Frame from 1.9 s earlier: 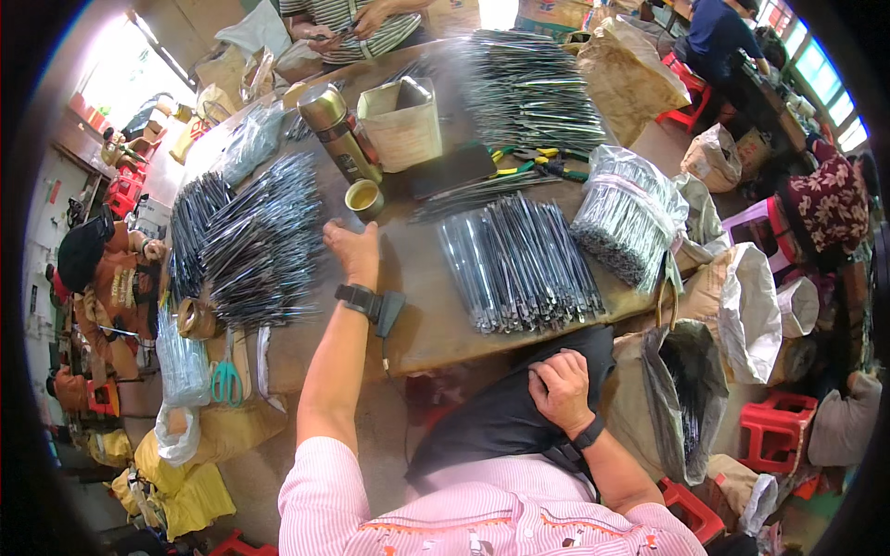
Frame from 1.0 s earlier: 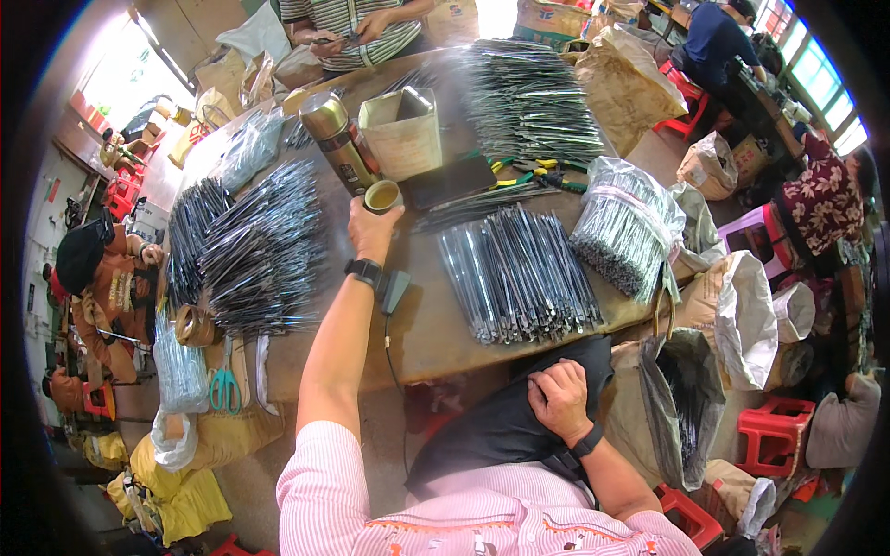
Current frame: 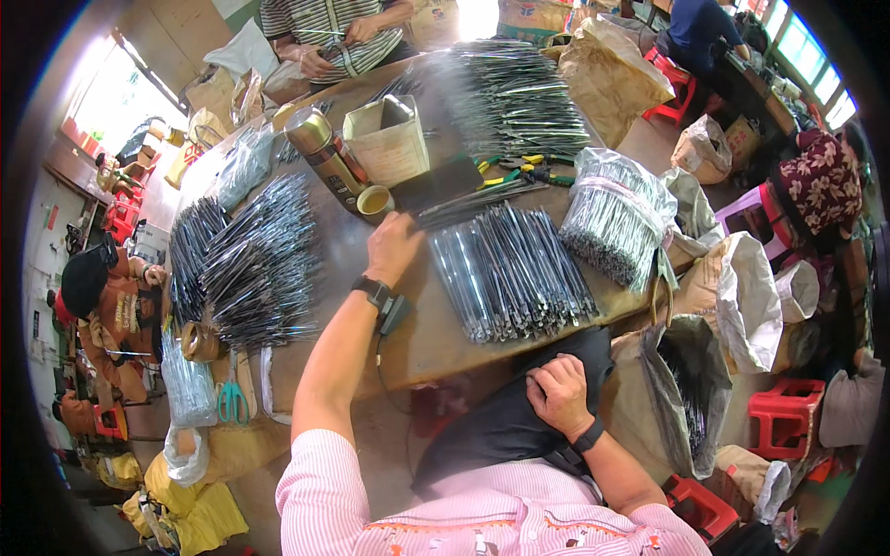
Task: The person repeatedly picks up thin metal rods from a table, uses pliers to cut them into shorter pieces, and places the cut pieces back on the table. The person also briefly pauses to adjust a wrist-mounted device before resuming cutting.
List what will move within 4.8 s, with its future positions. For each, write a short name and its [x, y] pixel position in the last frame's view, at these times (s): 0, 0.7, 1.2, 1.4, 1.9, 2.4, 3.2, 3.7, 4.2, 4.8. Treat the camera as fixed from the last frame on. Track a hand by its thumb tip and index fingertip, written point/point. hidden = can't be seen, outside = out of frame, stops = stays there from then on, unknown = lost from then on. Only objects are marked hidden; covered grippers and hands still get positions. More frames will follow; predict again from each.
left hand: [421, 235]/[411, 226] [457, 186]/[486, 172] [446, 190]/[471, 175] [448, 193]/[475, 176] [384, 234]/[390, 201] [374, 320]/[372, 314] [518, 317]/[540, 268] [545, 310]/[550, 267] [533, 304]/[542, 268] [497, 333]/[498, 280]
right hand: [533, 380]/[534, 376] [531, 381]/[535, 382] [531, 380]/[536, 383] [532, 380]/[536, 383] [531, 382]/[533, 379] [533, 389]/[538, 387] [608, 333]/[610, 319] [567, 326]/[579, 292] [532, 314]/[555, 274] [532, 301]/[549, 267]

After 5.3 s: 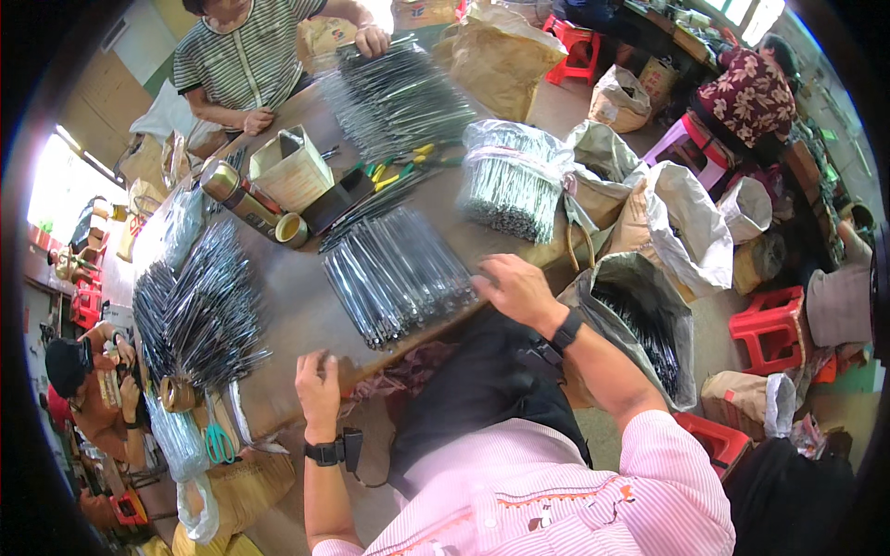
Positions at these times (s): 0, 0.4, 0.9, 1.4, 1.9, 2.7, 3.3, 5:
orange-handled pliers: [577, 225] [574, 219] [588, 231] [578, 222] [569, 212] [583, 233] [520, 316] [508, 317]
dark hinged metal rib: hidden hidden [331, 301] [327, 305] [327, 317] [346, 345] [419, 342] [463, 436]
thin silver metal rod: hidden hidden hidden hidden hidden [569, 234] [478, 342] [478, 345]
left hand: [333, 360]/[327, 353] [367, 317]/[355, 330] [344, 325]/[343, 330] [332, 339]/[339, 333] [343, 363]/[346, 351] [366, 388]/[362, 368] [449, 384]/[444, 370] [465, 367]/[460, 364]
right hand: [479, 281]/[488, 275] [565, 260]/[580, 224] [585, 232]/[576, 236] [554, 235]/[556, 227] [545, 231]/[557, 220] [572, 223]/[568, 228] [487, 330]/[490, 319] [479, 339]/[476, 332]

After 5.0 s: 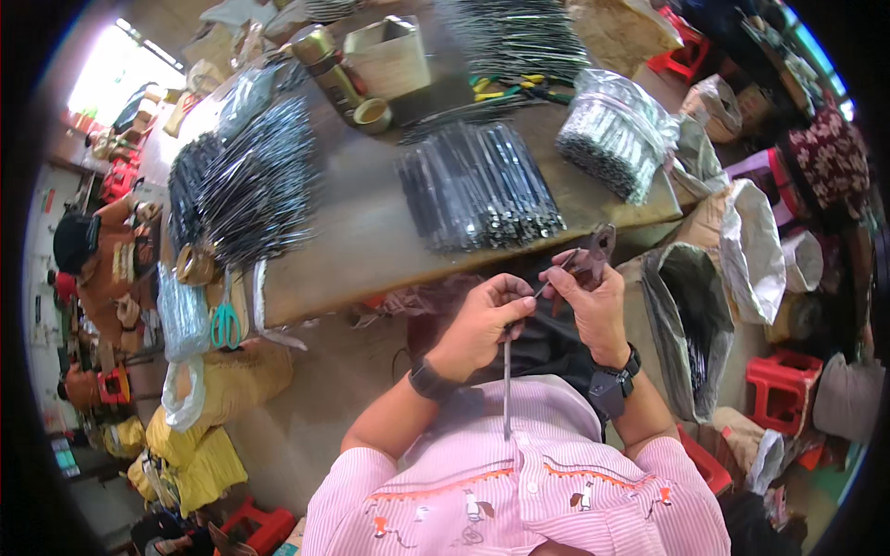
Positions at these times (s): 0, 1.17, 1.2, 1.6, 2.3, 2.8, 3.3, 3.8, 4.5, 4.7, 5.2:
orange-handled pliers: [595, 259] [595, 303] [603, 297] [619, 278] [584, 310] [579, 309] [568, 302] [547, 269] [598, 271] [624, 273] [672, 218]
dark hinged metal rib: [508, 373] [532, 413] [531, 413] [525, 405] [525, 405] [533, 406] [540, 386] [425, 225] [363, 223] stops
thin silver metal rod: [553, 279] [590, 275] [589, 273] [590, 282] [582, 274] [582, 274] [557, 272] [430, 218] [364, 217] stops
left hand: [533, 298]/[528, 294] [542, 313]/[554, 296] [542, 313]/[554, 296] [552, 316]/[561, 307] [539, 304]/[550, 291] [536, 308]/[545, 295] [501, 322]/[528, 286] [409, 269]/[414, 261] [405, 245]/[389, 237] [416, 237]/[404, 235] [402, 235]/[397, 235]
right hand: [558, 272]/[554, 265] [584, 329]/[580, 297] [584, 322]/[581, 301] [578, 289]/[576, 285] [583, 337]/[576, 297] [582, 330]/[578, 302] [574, 326]/[569, 314] [549, 304]/[537, 280] [593, 302]/[580, 287] [621, 286]/[608, 281] [650, 214]/[654, 215]

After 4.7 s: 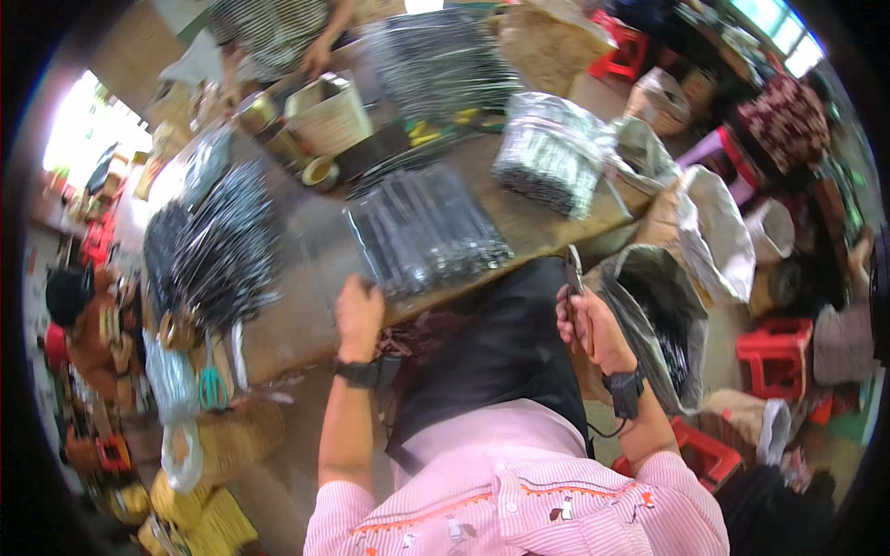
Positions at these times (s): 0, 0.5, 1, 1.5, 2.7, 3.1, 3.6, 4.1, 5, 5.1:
orange-handled pliers: [577, 288] [619, 224] [609, 208] [601, 201] [544, 280] [534, 265] [532, 272] [553, 289] [533, 325] [535, 326]
dark hinged metal rib: hidden [360, 257] [345, 281] [350, 287] [408, 280] [418, 290] [463, 271] [509, 330] [551, 363] [555, 363]
thin silver metal rod: hidden hidden hidden [598, 190] [501, 304] [487, 298] [502, 290] [508, 285] [534, 283] [534, 284]
left hand: [375, 286]/[364, 285] [361, 285]/[356, 286] [343, 322]/[340, 316] [355, 344]/[351, 332] [463, 339]/[453, 325] [461, 348]/[455, 331] [469, 320]/[478, 321] [484, 323]/[483, 314] [495, 327]/[501, 313] [497, 328]/[502, 314]
right hand: [575, 301]/[562, 299] [596, 225]/[600, 225] [587, 213]/[594, 206] [598, 178]/[593, 181] [498, 305]/[503, 294] [497, 284]/[493, 267] [496, 292]/[499, 284] [555, 279]/[527, 286] [551, 347]/[533, 315] [552, 347]/[536, 321]

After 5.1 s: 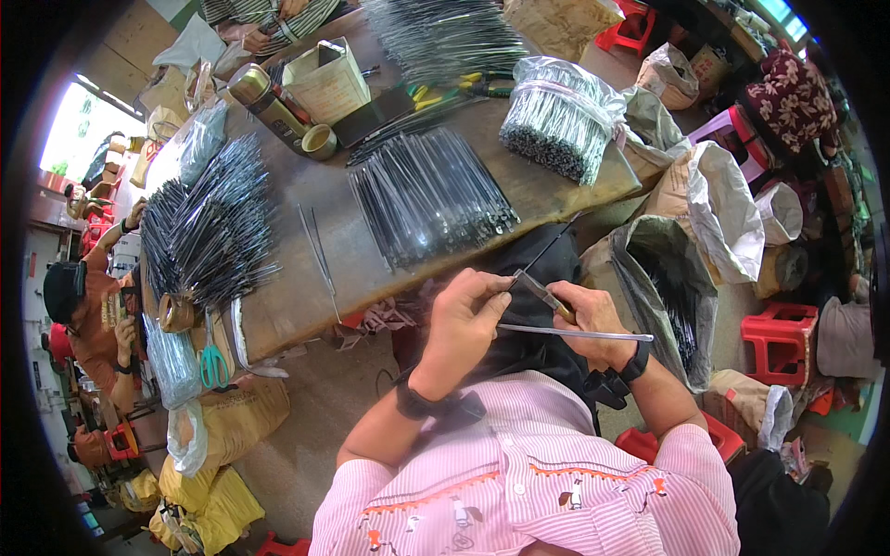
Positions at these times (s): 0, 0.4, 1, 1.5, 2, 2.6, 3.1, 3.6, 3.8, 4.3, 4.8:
orange-handled pliers: [544, 295] [541, 296] [533, 268] [580, 231] [586, 226] [612, 122] [611, 129] [613, 161] [607, 174] [546, 227] [567, 245]
dark hinged metal rib: [321, 260] [321, 260] [321, 260] [321, 260] [292, 255] [296, 267] stops
thin silver metal rod: [323, 252] [323, 252] [323, 252] [323, 252] [297, 249] [300, 261] stops
dark hinged metal rib: [567, 334] [561, 321] [405, 264] [315, 249] [298, 256] [301, 267] stops
thin silver metal rod: [544, 250] [536, 254] [416, 255] [323, 242] [303, 249] [305, 259] stops
dark hinged metal rib: hidden hidden hidden hidden hidden hidden hidden [360, 219] [360, 221] [399, 237] [409, 237]
thin silver metal rod: hidden hidden hidden hidden hidden hidden hidden [603, 144] [601, 167] [520, 230] [542, 247]
left hand: [505, 296]/[510, 282] [504, 296]/[509, 285] [403, 287]/[398, 274] [331, 278]/[320, 280] [316, 286]/[307, 291] [328, 290]/[310, 280] [393, 253]/[380, 253] [372, 255]/[360, 251] [369, 261]/[365, 257] [405, 288]/[402, 273] [470, 305]/[462, 292]
right hand: [561, 317]/[546, 290] [552, 317]/[547, 299] [545, 298]/[530, 264] [582, 265]/[564, 246] [586, 262]/[568, 243] [598, 133]/[596, 129] [597, 141]/[604, 130] [607, 137]/[602, 139] [604, 158]/[600, 162] [523, 243]/[518, 225] [519, 262]/[526, 251]

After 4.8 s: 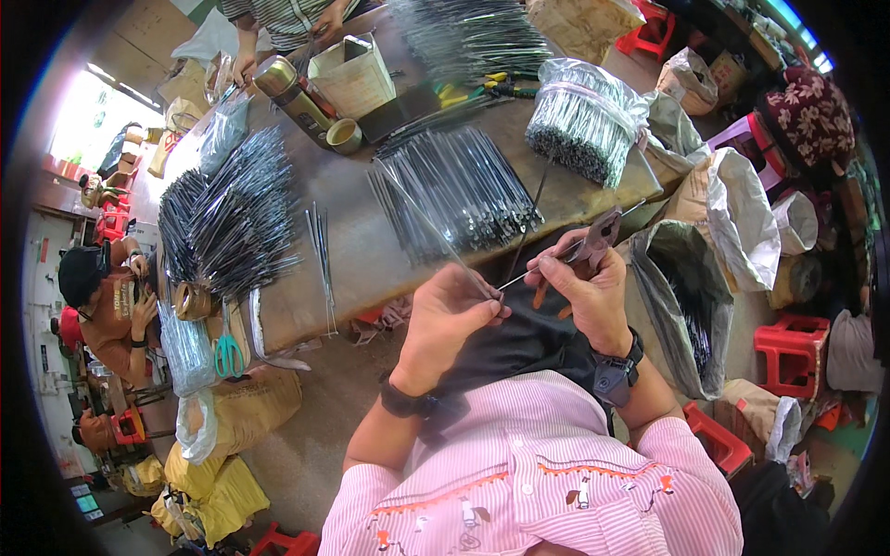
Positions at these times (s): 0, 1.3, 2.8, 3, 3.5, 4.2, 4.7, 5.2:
orange-handled pliers: [592, 246] [574, 246] [571, 293] [570, 291] [543, 274] [567, 261] [641, 220] [634, 182]
dark hinged metal rib: [437, 232] [514, 275] [593, 329] [594, 325] [469, 250] [334, 248] stops
thin silver metal rod: [567, 247] [549, 264] [573, 249] [568, 249] [473, 242] [337, 244] stops
dark hinged metal rib: hidden hidden hidden hidden hidden hidden [382, 219] [382, 238]
left hand: [495, 302]/[487, 288] [517, 287]/[521, 288] [530, 286]/[542, 272] [530, 289]/[540, 272] [446, 286]/[444, 268] [396, 252]/[379, 247] [380, 250]/[382, 252] [381, 275]/[384, 268]
right hand: [545, 261]/[552, 250] [542, 264]/[545, 257] [584, 318]/[575, 292] [583, 313]/[576, 296] [552, 300]/[543, 278] [566, 302]/[557, 288] [634, 218]/[627, 211] [611, 183]/[611, 190]

